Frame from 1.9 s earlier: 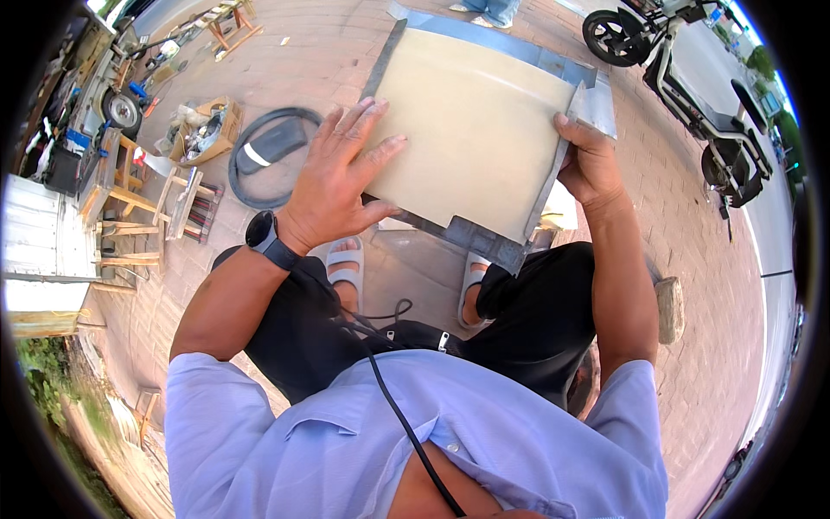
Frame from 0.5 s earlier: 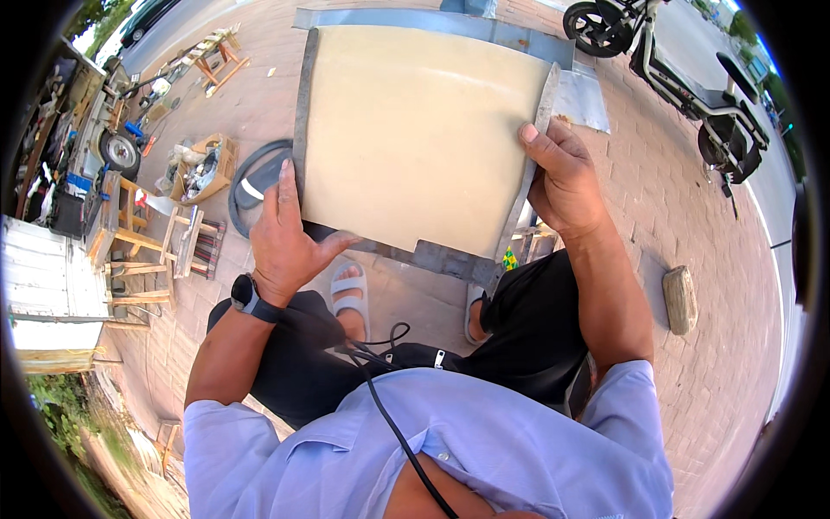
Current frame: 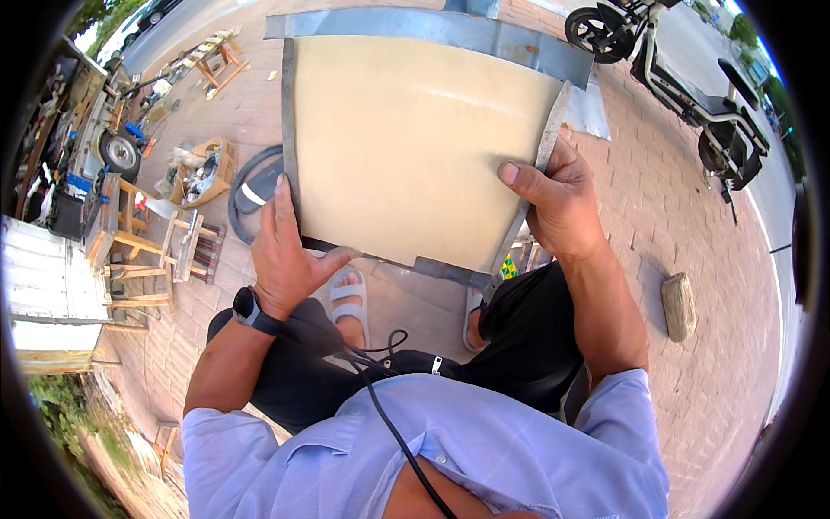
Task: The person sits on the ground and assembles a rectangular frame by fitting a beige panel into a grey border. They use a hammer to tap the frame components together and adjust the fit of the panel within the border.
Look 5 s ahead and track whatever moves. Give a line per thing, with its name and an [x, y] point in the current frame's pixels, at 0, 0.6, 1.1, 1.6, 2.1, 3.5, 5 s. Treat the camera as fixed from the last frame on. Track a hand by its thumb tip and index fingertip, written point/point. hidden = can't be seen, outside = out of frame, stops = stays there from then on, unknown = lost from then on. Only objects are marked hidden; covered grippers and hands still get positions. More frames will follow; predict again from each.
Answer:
beige panel with grey metal border: [415, 145] [413, 141] [424, 144] [432, 142] [417, 144] [378, 173] [380, 173]
left hand: [352, 252]/[281, 177] [351, 253]/[276, 179] [374, 253]/[301, 178] [152, 128]/[116, 135] [71, 81]/[86, 86] [303, 155]/[327, 151] [298, 152]/[324, 153]
right hand: [505, 169]/[499, 130] [510, 185]/[506, 142] [523, 170]/[519, 141] [524, 156]/[517, 124] [518, 153]/[507, 121] [478, 149]/[460, 130] [498, 112]/[463, 111]

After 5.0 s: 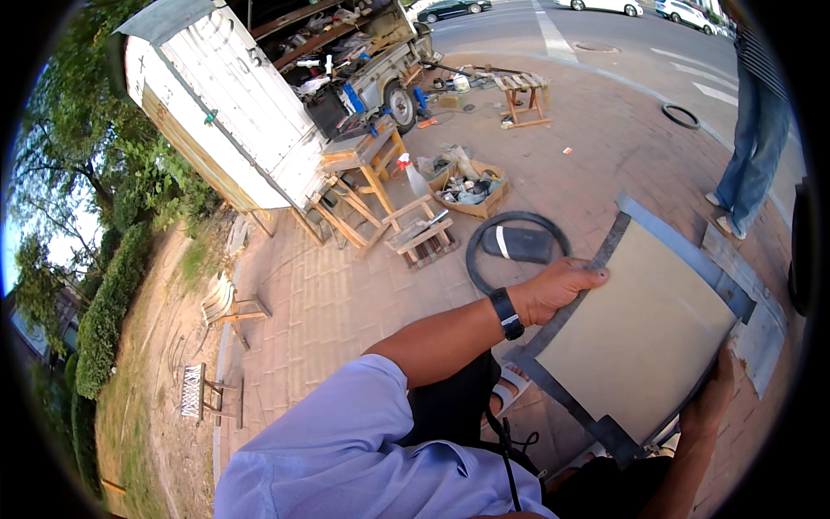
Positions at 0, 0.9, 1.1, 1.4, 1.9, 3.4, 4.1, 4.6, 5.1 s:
beige panel with grey metal border: [638, 330] [636, 325] [635, 325] [637, 326] [640, 332] [660, 327] stops
left hand: [607, 271]/[616, 283] [606, 270]/[615, 282] [606, 270]/[616, 281] [607, 272]/[616, 281] [612, 274]/[619, 284] [494, 164]/[493, 164] [460, 112]/[458, 117] [426, 143]/[425, 147] [335, 179]/[340, 181]
right hand: [727, 341]/[709, 322] [724, 335]/[705, 320] [726, 333]/[705, 320] [727, 334]/[706, 321] [729, 342]/[711, 328] [709, 355]/[698, 344] [707, 352]/[696, 344] [708, 354]/[700, 342] [700, 354]/[693, 339]

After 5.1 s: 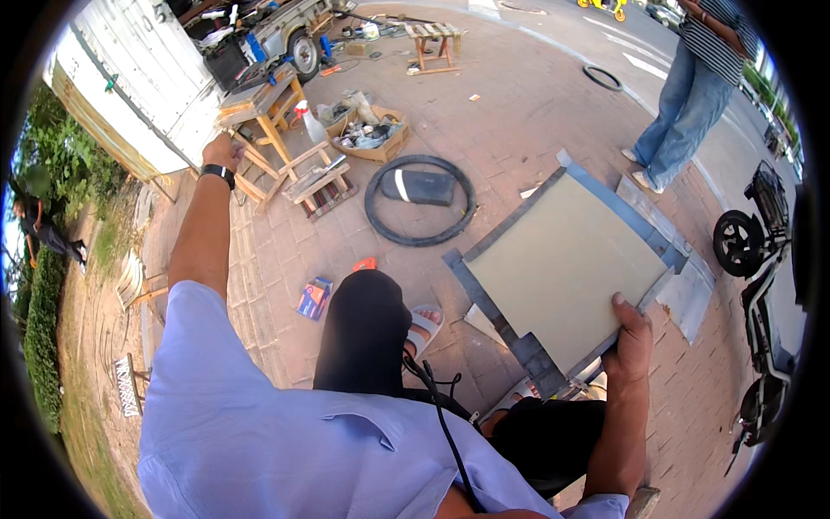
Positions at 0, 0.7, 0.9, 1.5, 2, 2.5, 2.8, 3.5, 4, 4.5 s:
beige panel with grey metal border: [567, 270] [542, 276] [543, 276] [547, 274] [548, 266] [532, 298] [536, 287] [529, 297] [532, 303] [525, 317]
left hand: [224, 134]/[229, 136] [510, 188]/[523, 207] [510, 188]/[523, 205] [497, 191]/[511, 202] [487, 190]/[506, 193] [494, 211]/[504, 224] [488, 199]/[500, 208] [490, 207]/[500, 206] [503, 217]/[510, 223] [504, 216]/[511, 225]
right hand: [618, 296]/[608, 280] [605, 305]/[594, 284] [605, 305]/[595, 285] [601, 323]/[597, 296] [600, 333]/[602, 302] [592, 317]/[579, 308] [581, 325]/[571, 310] [595, 334]/[586, 313] [617, 336]/[607, 314] [595, 335]/[592, 312]

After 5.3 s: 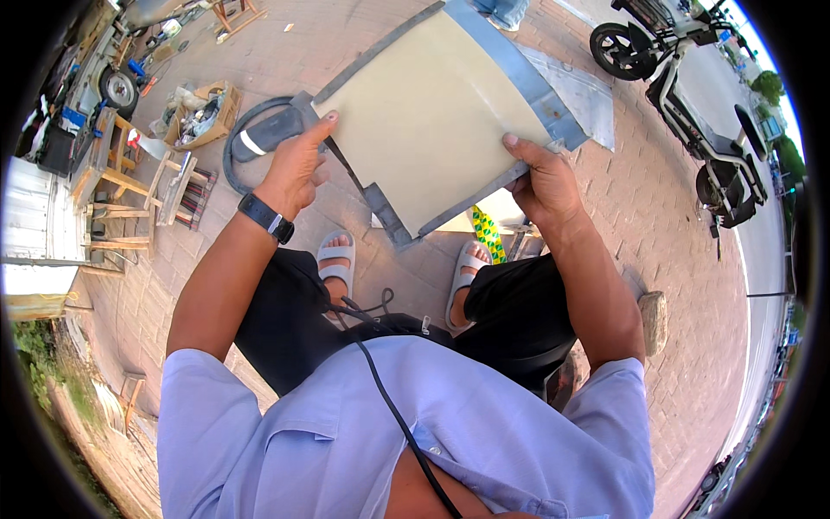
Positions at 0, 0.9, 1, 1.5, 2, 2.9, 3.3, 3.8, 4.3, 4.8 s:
beige panel with grey metal border: [425, 119] [397, 109] [385, 106] [395, 140] [390, 145] [388, 142] [393, 152] [409, 140] [412, 142] [418, 130]
left hand: [329, 115]/[324, 132] [277, 92]/[296, 82] [266, 92]/[286, 84] [290, 108]/[306, 102] [285, 96]/[308, 95] [264, 92]/[292, 93] [269, 89]/[299, 90] [280, 139]/[303, 98] [289, 150]/[298, 116] [297, 157]/[304, 115]
right hand: [509, 138]/[504, 119] [535, 182]/[483, 129] [565, 175]/[500, 131] [487, 146]/[480, 132] [482, 147]/[474, 141] [494, 143]/[476, 127] [495, 142]/[484, 126] [514, 136]/[503, 120] [514, 125]/[496, 106] [513, 136]/[504, 111]

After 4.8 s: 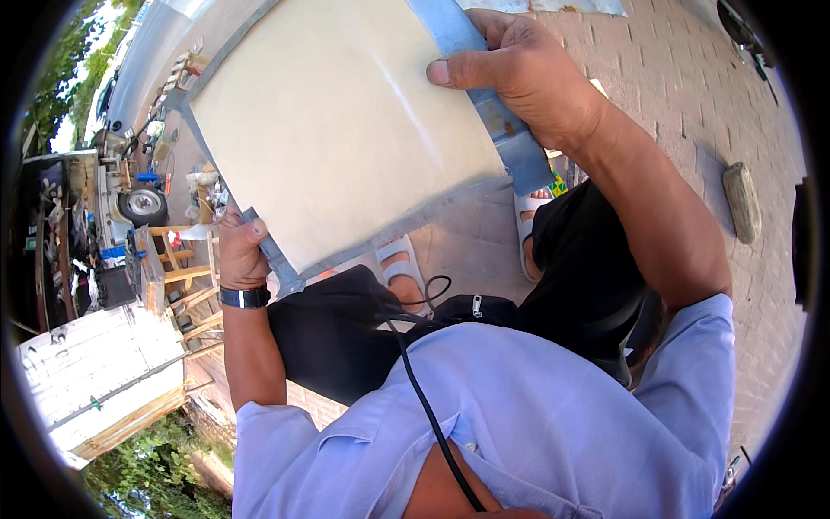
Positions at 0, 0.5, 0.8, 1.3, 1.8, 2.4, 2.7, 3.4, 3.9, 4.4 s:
beige panel with grey metal border: [348, 132] [343, 117] [342, 110] [346, 112] [358, 111] [376, 123] [374, 122] [365, 101] [422, 121] [457, 167]
left hand: [263, 223]/[257, 174] [266, 224]/[261, 174] [268, 223]/[265, 173] [269, 221]/[264, 173] [276, 209]/[277, 165] [273, 154]/[289, 138] [271, 150]/[284, 135] [268, 139]/[277, 115] [354, 105]/[353, 95] [432, 135]/[431, 124]
right hand: [437, 82]/[428, 48] [441, 80]/[431, 46] [440, 80]/[425, 46] [446, 79]/[428, 47] [454, 78]/[440, 51] [445, 62]/[427, 39] [457, 71]/[440, 45] [476, 108]/[470, 73] [471, 155]/[473, 147] [471, 207]/[474, 211]

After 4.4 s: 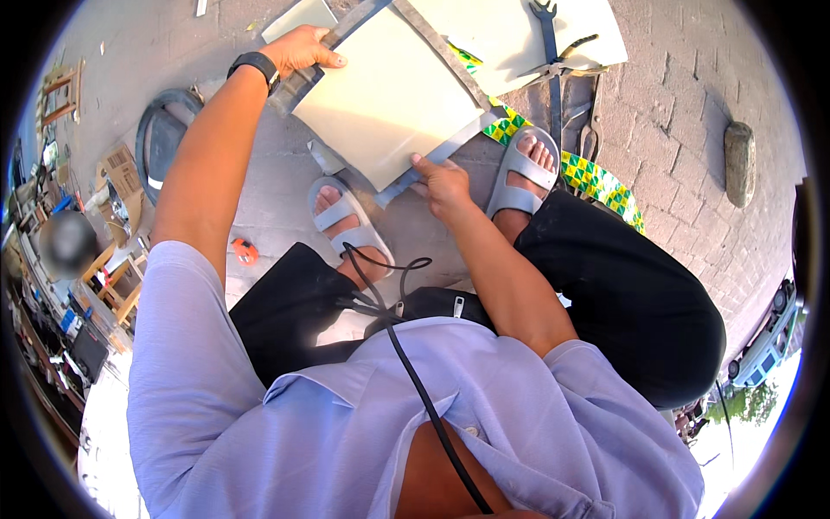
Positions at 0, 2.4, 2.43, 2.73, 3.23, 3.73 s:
beige panel with grey metal border: [386, 99] [415, 71] [415, 69] [415, 71] [405, 65] [406, 57]
left hand: [342, 60]/[339, 40] [257, 372]/[235, 319] [260, 374]/[238, 320] [270, 379]/[252, 320] [270, 374]/[258, 310] [252, 346]/[236, 301]
right hand: [413, 155]/[417, 153] [448, 140]/[449, 139] [448, 141]/[449, 139] [449, 141]/[449, 138] [441, 131]/[441, 132] [455, 132]/[453, 131]

